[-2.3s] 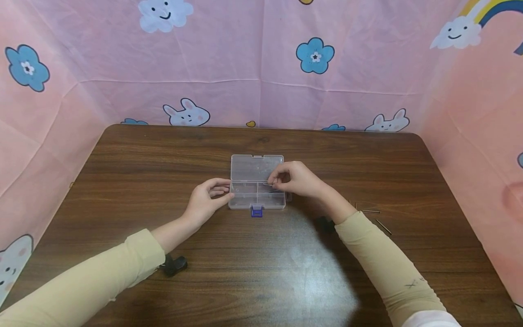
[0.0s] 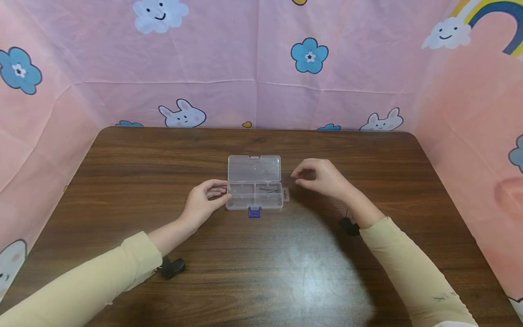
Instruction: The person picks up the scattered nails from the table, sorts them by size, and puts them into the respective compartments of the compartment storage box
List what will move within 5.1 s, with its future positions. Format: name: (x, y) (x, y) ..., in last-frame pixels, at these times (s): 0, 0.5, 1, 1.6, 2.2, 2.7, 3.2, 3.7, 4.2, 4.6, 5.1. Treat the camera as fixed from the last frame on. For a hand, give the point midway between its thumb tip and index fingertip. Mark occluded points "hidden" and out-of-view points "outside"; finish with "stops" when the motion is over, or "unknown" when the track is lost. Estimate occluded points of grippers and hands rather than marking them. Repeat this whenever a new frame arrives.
long metal nail: (367, 209) (367, 209) (367, 209) (367, 209) (367, 209) (367, 209) (366, 208) (364, 207) (359, 200) (348, 194) (333, 188)
right hand: (286, 179) (311, 180) (332, 186) (348, 194) (356, 206) (358, 211) (358, 209) (357, 208) (352, 201) (341, 194) (326, 189)

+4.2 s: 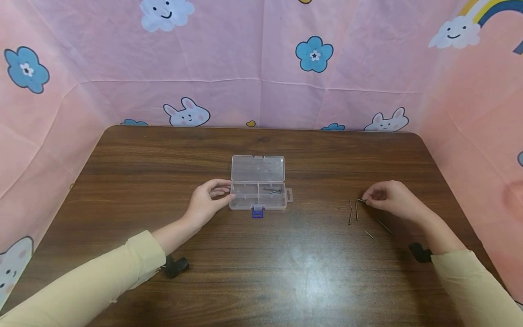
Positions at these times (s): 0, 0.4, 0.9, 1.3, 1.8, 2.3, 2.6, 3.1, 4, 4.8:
long metal nail: (364, 201) (353, 195) (337, 188) (323, 185) (307, 180) (292, 179) (283, 181) (271, 186) stops
right hand: (357, 201) (346, 194) (330, 189) (317, 185) (300, 179) (286, 181) (277, 182) (265, 187) (263, 189) (282, 180)

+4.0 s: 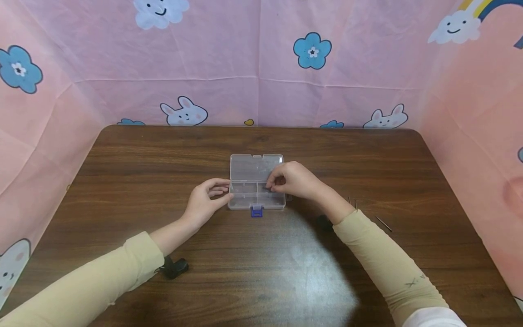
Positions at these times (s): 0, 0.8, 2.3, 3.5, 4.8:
right hand: (262, 188) (281, 179) (352, 195) (375, 218) (376, 219)

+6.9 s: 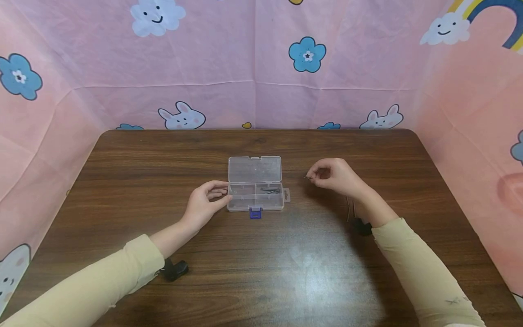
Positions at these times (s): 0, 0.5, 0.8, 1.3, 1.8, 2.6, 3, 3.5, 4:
long metal nail: (311, 178) (287, 177) (277, 179) (268, 188) (267, 190) (269, 190) hidden hidden hidden
right hand: (303, 178) (281, 177) (270, 180) (261, 186) (260, 188) (270, 186) (288, 184) (317, 187) (336, 195)

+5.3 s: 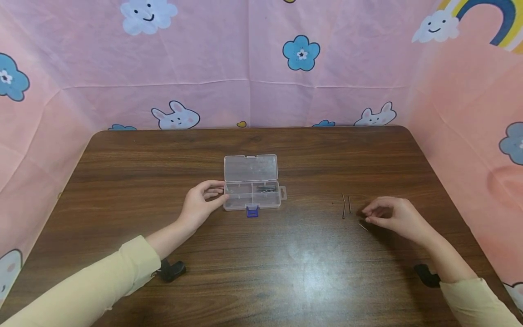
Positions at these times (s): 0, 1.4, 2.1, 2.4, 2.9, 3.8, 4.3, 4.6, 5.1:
long metal nail: (350, 205) (349, 204) (350, 202) (349, 202) (347, 196) (311, 180) (288, 176) (273, 177) (264, 184)
right hand: (357, 217) (343, 204) (342, 203) (343, 205) (340, 196) (303, 180) (281, 176) (268, 177) (259, 183)

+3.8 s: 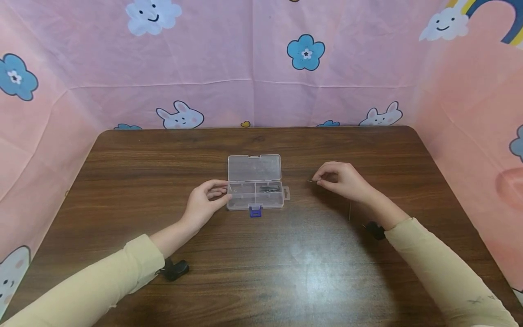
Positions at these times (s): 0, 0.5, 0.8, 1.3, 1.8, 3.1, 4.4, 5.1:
long metal nail: (315, 181) (292, 176) (277, 177) (267, 184) (268, 188) (269, 188) hidden hidden
right hand: (307, 181) (284, 176) (271, 177) (262, 183) (261, 187) (298, 184) (336, 202) (341, 205)

